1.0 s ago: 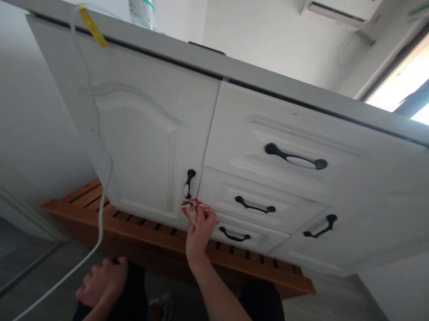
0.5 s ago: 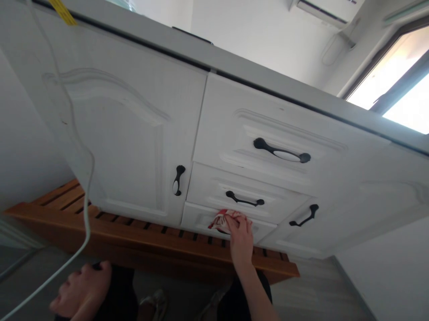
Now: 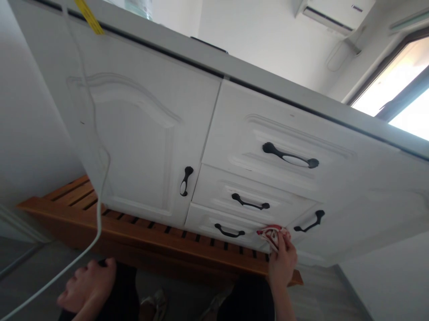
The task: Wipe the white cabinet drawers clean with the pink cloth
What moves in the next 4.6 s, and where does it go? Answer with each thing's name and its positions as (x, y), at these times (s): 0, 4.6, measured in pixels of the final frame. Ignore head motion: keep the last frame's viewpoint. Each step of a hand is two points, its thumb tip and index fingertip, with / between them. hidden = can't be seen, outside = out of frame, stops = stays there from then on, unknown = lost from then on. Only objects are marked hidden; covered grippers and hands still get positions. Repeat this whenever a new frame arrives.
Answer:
pink cloth with red pattern: (272, 235) (226, 271)
left hand: (115, 257)/(102, 265) (127, 254)/(120, 248)
right hand: (278, 248)/(279, 232) (242, 264)/(226, 262)

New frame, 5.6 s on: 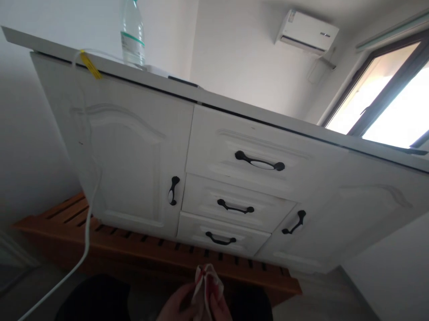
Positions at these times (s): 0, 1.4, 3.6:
pink cloth with red pattern: hidden (197, 309) (224, 274)

